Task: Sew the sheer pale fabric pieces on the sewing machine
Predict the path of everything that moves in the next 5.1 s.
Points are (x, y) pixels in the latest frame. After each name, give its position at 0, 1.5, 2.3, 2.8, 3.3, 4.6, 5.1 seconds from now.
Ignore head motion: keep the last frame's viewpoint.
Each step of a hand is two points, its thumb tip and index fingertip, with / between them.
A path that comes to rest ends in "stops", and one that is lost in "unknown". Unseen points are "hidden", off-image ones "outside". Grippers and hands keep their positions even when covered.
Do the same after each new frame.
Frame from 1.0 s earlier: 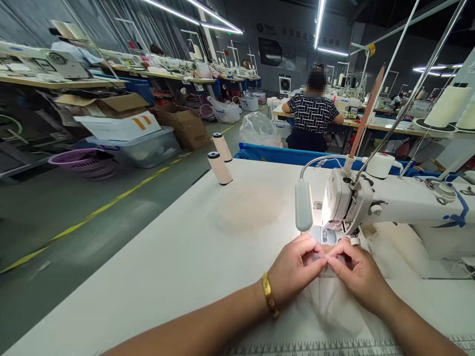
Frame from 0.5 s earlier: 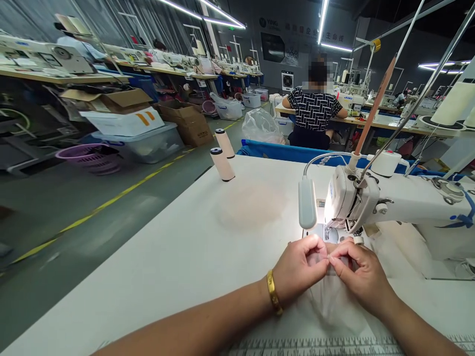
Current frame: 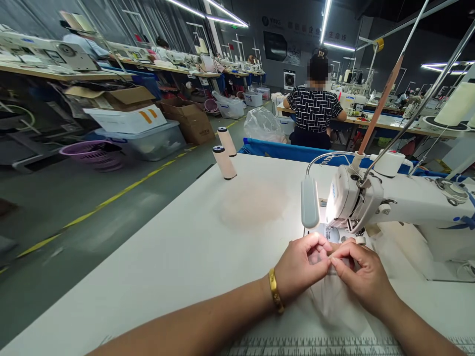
sheer pale fabric piece: (332, 294) (331, 295) (332, 293) (333, 296) (333, 296) (331, 284) (331, 282)
right hand: (335, 259)/(333, 268) (334, 256)/(337, 264) (334, 258)/(334, 268) (334, 261)/(336, 272) (335, 260)/(337, 271) (335, 247)/(335, 251) (340, 250)/(328, 252)

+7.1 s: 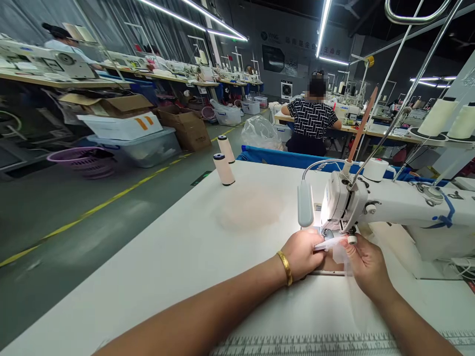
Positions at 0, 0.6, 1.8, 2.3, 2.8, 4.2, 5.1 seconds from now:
sheer pale fabric piece: (335, 249) (328, 264) (329, 247) (326, 256) (325, 253) (321, 246) (325, 258)
right hand: (345, 240)/(344, 254) (331, 276)/(341, 289) (337, 248)/(328, 255) (340, 270)/(333, 281) (338, 262)/(327, 268) (335, 256)/(320, 250) (340, 261)/(328, 266)

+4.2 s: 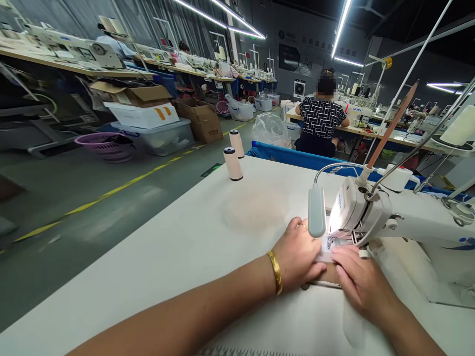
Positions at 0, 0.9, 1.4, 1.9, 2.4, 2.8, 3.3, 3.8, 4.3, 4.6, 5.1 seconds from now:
sheer pale fabric piece: (327, 254) (331, 267) (330, 266) (330, 260) (330, 248) (328, 246) (317, 261) (321, 268) (333, 263) stops
left hand: (325, 268)/(311, 260) (323, 280)/(321, 280) (323, 290)/(319, 295) (322, 271)/(320, 279) (324, 252)/(323, 260) (322, 253)/(322, 245) (302, 258)/(303, 250) (308, 251)/(309, 257) (322, 262)/(337, 252) (321, 263)/(334, 261) (318, 266)/(336, 261)
right hand: (343, 267)/(327, 259) (347, 272)/(334, 276) (345, 280)/(331, 283) (345, 273)/(329, 271) (348, 264)/(330, 246) (348, 261)/(331, 247) (324, 302)/(303, 294) (333, 301)/(329, 301) (338, 268)/(333, 270) (338, 268)/(333, 272) (337, 270)/(332, 275)

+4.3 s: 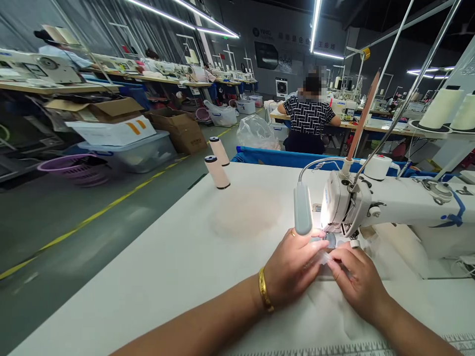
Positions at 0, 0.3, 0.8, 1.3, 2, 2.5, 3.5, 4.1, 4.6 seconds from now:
sheer pale fabric piece: (327, 258) (327, 258) (326, 261) (325, 260) (325, 259) (326, 259) (337, 322) (328, 280) (329, 272)
left hand: (317, 258)/(330, 247) (316, 260)/(328, 256) (314, 262)/(331, 256) (313, 256)/(323, 259) (317, 253)/(323, 257) (317, 253)/(320, 261) (336, 317)/(323, 325) (322, 263)/(319, 273) (323, 270)/(322, 263)
right hand: (333, 261)/(329, 264) (333, 262)/(328, 266) (333, 263)/(328, 270) (333, 263)/(329, 271) (332, 263)/(329, 270) (332, 262)/(329, 269) (334, 305)/(343, 314) (332, 256)/(334, 260) (334, 255)/(331, 266)

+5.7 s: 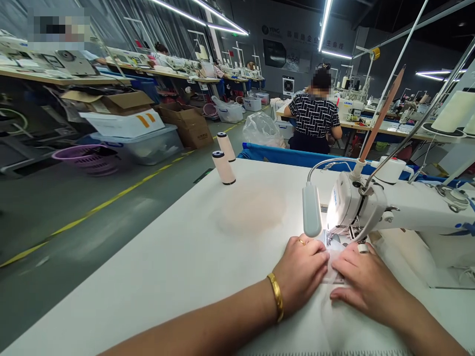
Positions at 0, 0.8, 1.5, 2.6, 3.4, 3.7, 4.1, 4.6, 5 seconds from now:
sheer pale fabric piece: (331, 269) (338, 254) (334, 260) (334, 258) (331, 256) (330, 255) (330, 256) (327, 256) (325, 253)
left hand: (325, 267)/(329, 263) (325, 256)/(323, 260) (323, 266)/(321, 277) (322, 260)/(321, 268) (319, 259)/(321, 266) (319, 258)/(323, 264) (320, 251)/(323, 257) (317, 252)/(318, 242) (321, 280)/(319, 277)
right hand: (330, 290)/(339, 282) (347, 244)/(341, 254) (337, 283)/(345, 286) (333, 291)/(337, 284) (332, 282)/(328, 275) (333, 279)/(327, 273) (334, 271)/(326, 261) (336, 270)/(327, 261) (338, 273)/(324, 264)

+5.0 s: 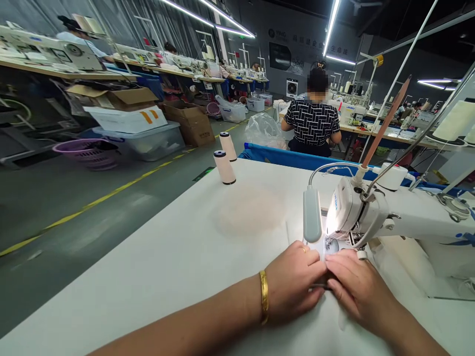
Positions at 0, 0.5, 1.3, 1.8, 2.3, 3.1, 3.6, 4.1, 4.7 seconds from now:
sheer pale fabric piece: (324, 257) (328, 262) (328, 261) (327, 255) (328, 247) (341, 257) (354, 279) (365, 274) hidden
sheer pale fabric piece: hidden hidden hidden hidden hidden hidden (225, 203) (284, 257) (335, 284)
left hand: (318, 286)/(317, 282) (320, 277)/(321, 278) (324, 277)/(327, 279) (321, 269)/(325, 275) (322, 255)/(322, 261) unknown
right hand: (336, 279)/(322, 269) (342, 274)/(329, 278) (342, 271)/(328, 270) (342, 264)/(327, 261) (340, 256)/(330, 241) (341, 268)/(331, 262) (370, 289)/(357, 279) (351, 347)/(337, 334) (353, 280)/(343, 275)

